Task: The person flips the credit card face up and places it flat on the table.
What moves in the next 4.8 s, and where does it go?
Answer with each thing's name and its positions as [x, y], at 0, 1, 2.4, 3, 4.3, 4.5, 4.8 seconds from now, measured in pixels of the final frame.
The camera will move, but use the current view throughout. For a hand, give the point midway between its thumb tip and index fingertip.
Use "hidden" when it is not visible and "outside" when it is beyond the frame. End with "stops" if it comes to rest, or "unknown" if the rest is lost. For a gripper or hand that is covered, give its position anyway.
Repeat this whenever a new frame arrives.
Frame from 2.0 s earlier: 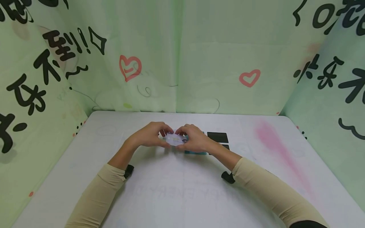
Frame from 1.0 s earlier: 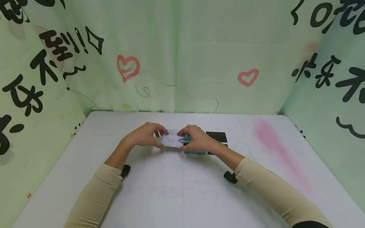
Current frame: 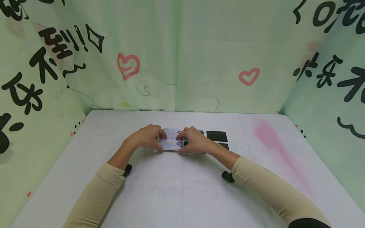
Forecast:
left hand: [170, 144] [170, 145] [174, 140] [183, 135] [195, 132] stops
right hand: [183, 145] [183, 145] [187, 143] [193, 138] [205, 133] stops

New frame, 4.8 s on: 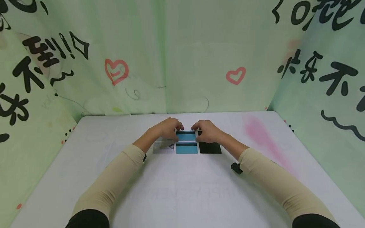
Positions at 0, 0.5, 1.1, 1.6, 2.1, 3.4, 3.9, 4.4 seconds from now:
blue VIP card: [186, 136] [186, 135] [185, 135] [185, 135] [185, 135] [187, 131] [191, 130] [196, 129]
right hand: [198, 134] [199, 134] [198, 134] [198, 133] [198, 134] [199, 128] [201, 125] [203, 123]

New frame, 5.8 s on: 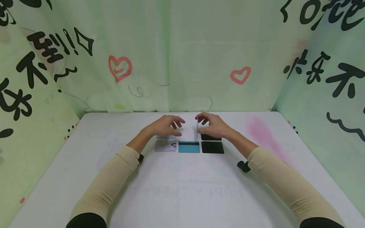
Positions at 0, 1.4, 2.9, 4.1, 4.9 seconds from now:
blue VIP card: [197, 129] [197, 131] [190, 129] [189, 131] [189, 133]
right hand: [201, 124] [200, 131] stops

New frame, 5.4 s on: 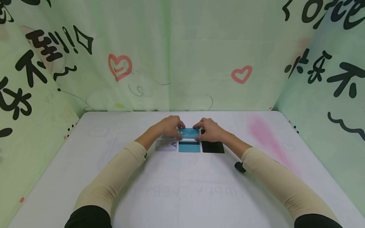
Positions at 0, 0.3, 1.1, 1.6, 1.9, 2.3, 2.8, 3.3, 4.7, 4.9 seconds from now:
left hand: [188, 133] [189, 132] [188, 136] [188, 143] stops
right hand: [199, 133] [199, 133] [199, 137] [200, 143] stops

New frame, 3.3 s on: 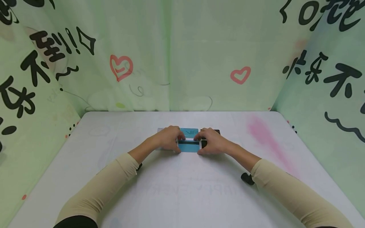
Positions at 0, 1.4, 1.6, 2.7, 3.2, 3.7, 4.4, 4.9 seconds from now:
blue VIP card: [189, 146] [188, 146] [189, 145] [194, 141] [197, 140] stops
right hand: [200, 146] [201, 145] [202, 145] [206, 139] [208, 136] [207, 134] [205, 136] [202, 139]

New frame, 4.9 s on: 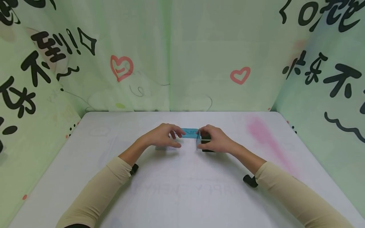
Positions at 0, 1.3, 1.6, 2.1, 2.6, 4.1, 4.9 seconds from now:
blue VIP card: [198, 141] [198, 143] [198, 142] [194, 141] [193, 142] [190, 143] [190, 145]

